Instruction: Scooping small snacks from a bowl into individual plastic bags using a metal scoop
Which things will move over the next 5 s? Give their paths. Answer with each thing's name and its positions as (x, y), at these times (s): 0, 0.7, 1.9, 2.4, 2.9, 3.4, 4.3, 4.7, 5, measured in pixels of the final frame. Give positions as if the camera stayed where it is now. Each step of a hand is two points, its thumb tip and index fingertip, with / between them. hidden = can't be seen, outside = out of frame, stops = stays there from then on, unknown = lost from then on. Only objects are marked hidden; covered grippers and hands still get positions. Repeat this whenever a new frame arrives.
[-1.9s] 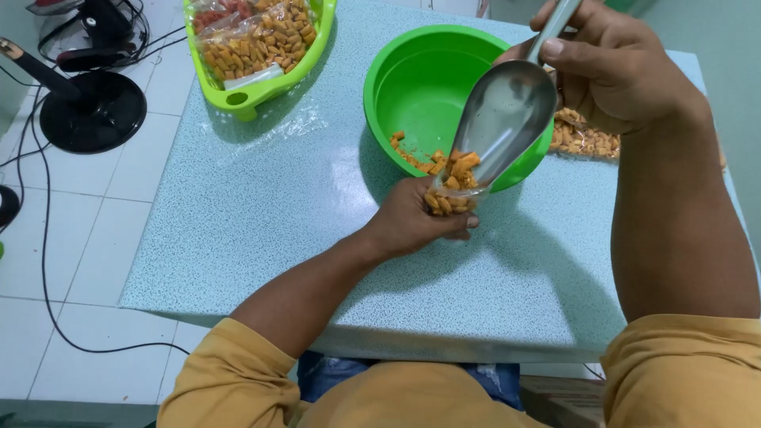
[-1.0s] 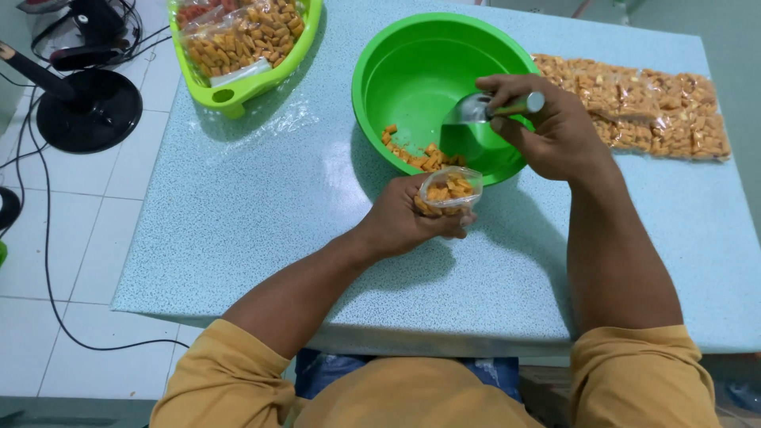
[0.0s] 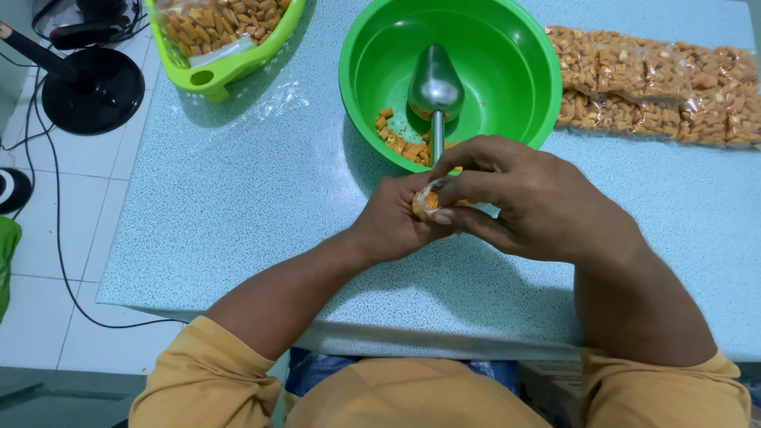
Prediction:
small clear plastic bag of snacks: (429, 202) (472, 201) (468, 206) (460, 164) (465, 163) (463, 159) (460, 175) (464, 185) (460, 200)
left hand: (464, 225)/(462, 204) (468, 227)/(476, 215) (468, 234)/(479, 206) (453, 203)/(459, 177) (449, 190)/(454, 175) (445, 188)/(454, 150) (461, 213)/(465, 177) (465, 217)/(468, 195) (468, 219)/(470, 191)
right hand: (446, 220)/(438, 202) (493, 190)/(491, 178) (489, 202)/(481, 190) (487, 194)/(498, 134) (485, 170)/(482, 165) (481, 171)/(474, 169) (482, 180)/(473, 169) (521, 184)/(522, 118) (510, 216)/(498, 187)

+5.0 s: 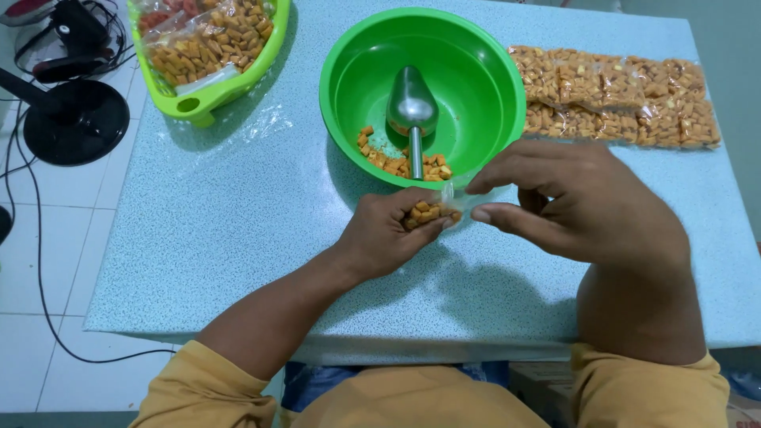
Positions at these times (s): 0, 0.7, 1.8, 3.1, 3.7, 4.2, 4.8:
metal scoop: (413, 109) (413, 109) (413, 109) (390, 93) (413, 105) (428, 100) (404, 107)
small clear plastic bag of snacks: (438, 208) (438, 218) (444, 227) (435, 211) stops
left hand: (446, 226)/(446, 199) (449, 244)/(452, 225) (444, 252)/(449, 238) (434, 240)/(440, 221) (432, 234)/(427, 223) stops
right hand: (480, 219)/(468, 193) (462, 232)/(447, 199) (427, 159)/(400, 143) (422, 52)/(416, 47) (442, 50)/(432, 59) (443, 36)/(443, 44) (410, 50)/(410, 58)

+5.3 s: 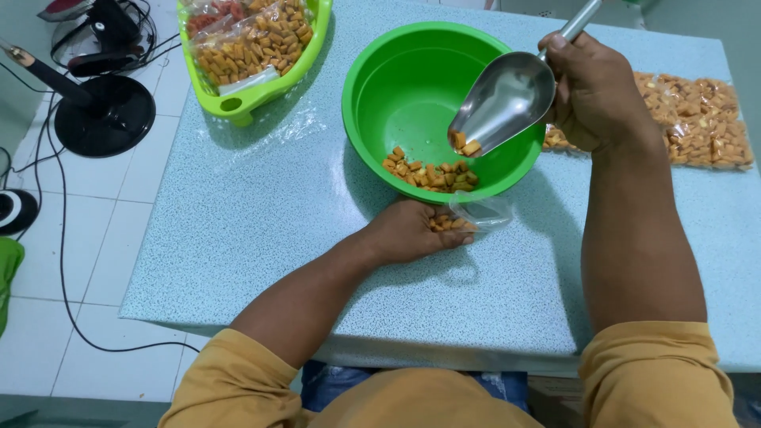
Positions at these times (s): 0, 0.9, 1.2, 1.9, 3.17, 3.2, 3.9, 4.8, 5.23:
metal scoop: (511, 95) (549, 123) (465, 98) (435, 118) (429, 101) (429, 107) (461, 102) (521, 111) (428, 91)
right hand: (553, 39)/(542, 49) (614, 57)/(597, 42) (493, 54)/(498, 47) (447, 77)/(444, 71) (445, 60)/(445, 55) (443, 64)/(441, 59) (480, 57)/(475, 52) (556, 51)/(548, 30) (448, 51)/(449, 38)

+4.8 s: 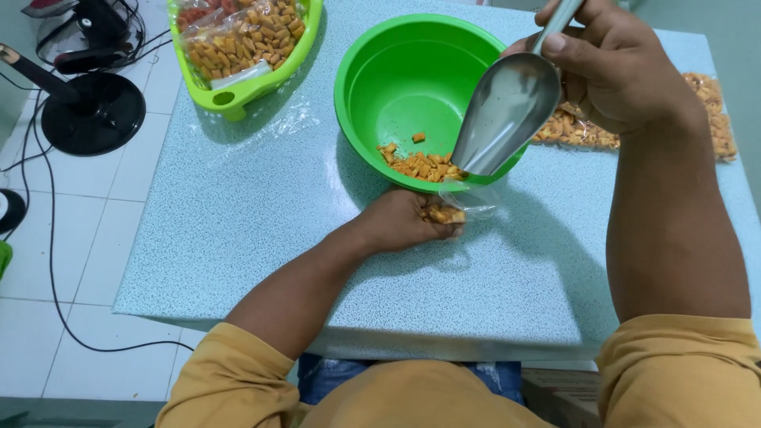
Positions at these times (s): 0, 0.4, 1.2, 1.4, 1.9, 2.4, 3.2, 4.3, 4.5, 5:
metal scoop: (514, 102) (420, 84) (432, 114) (436, 109) (514, 99) (492, 89) (423, 125) (514, 110) (518, 123) (472, 112)
right hand: (548, 42)/(540, 21) (442, 44)/(443, 30) (444, 72)/(438, 63) (451, 67)/(445, 58) (545, 43)/(531, 22) (525, 38)/(527, 20) (431, 83)/(427, 72) (549, 51)/(536, 28) (562, 68)/(555, 30) (503, 86)/(516, 58)

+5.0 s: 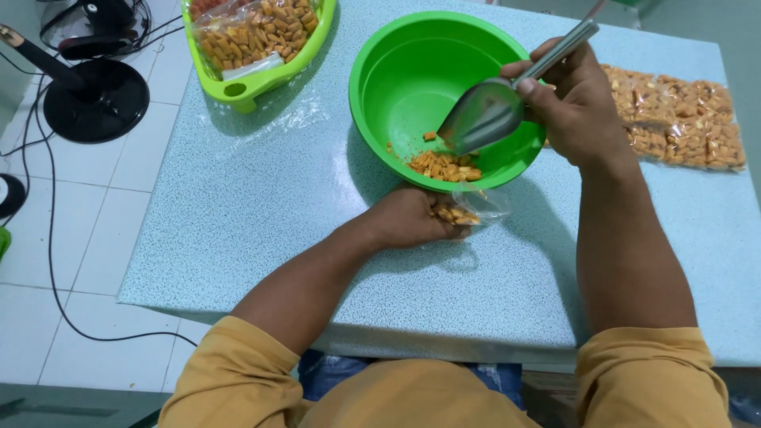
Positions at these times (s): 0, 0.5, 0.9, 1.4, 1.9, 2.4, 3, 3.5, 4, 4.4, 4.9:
metal scoop: (490, 111) (477, 138) (491, 124) (456, 106) stops
small clear plastic bag of snacks: (468, 209) (466, 208) (471, 213) (476, 224) (476, 222) (474, 219) (473, 217) (472, 213) (461, 217) (472, 221) (471, 222)
left hand: (467, 237)/(462, 218) (467, 234)/(460, 212) (466, 236)/(463, 223) (466, 242)/(466, 230) (465, 241)/(469, 228) (466, 242)/(478, 221) (468, 241)/(472, 228) (470, 243)/(477, 222) (472, 237)/(471, 230) (465, 251)/(479, 234) (479, 247)/(485, 234)
right hand: (521, 86)/(536, 58) (510, 164)/(498, 135) (534, 173)/(525, 156) (511, 189)/(482, 189) (519, 201)/(496, 148) (528, 173)/(512, 151) (510, 206)/(509, 211) (495, 189)/(493, 179) (474, 217)/(460, 201) (503, 218)/(485, 195) (486, 213)/(472, 186)

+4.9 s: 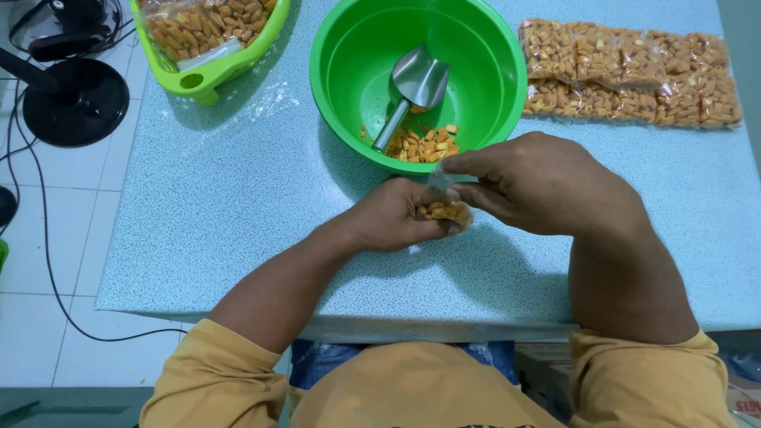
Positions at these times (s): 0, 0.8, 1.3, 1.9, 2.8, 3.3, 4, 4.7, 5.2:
metal scoop: (417, 83) (417, 83) (374, 91) (360, 75) (411, 110) (407, 104) (397, 101) (457, 63) (488, 87)
small clear plastic bag of snacks: (446, 206) (456, 203) (448, 195) (442, 185) (442, 186) (442, 190) stops
left hand: (455, 232)/(463, 217) (452, 231)/(457, 207) (444, 224)/(451, 196) (441, 214)/(439, 192) (439, 214)/(439, 189) (439, 216)/(444, 192) (439, 218)/(440, 194) (439, 218)/(447, 197) (443, 224)/(448, 204)
right hand: (459, 196)/(444, 168) (446, 114)/(425, 83) (394, 106)/(379, 85) (378, 74)/(394, 46) (427, 86)/(455, 93) (433, 73)/(432, 66) (410, 41)/(414, 50) outside/(499, 20) outside/(531, 29)

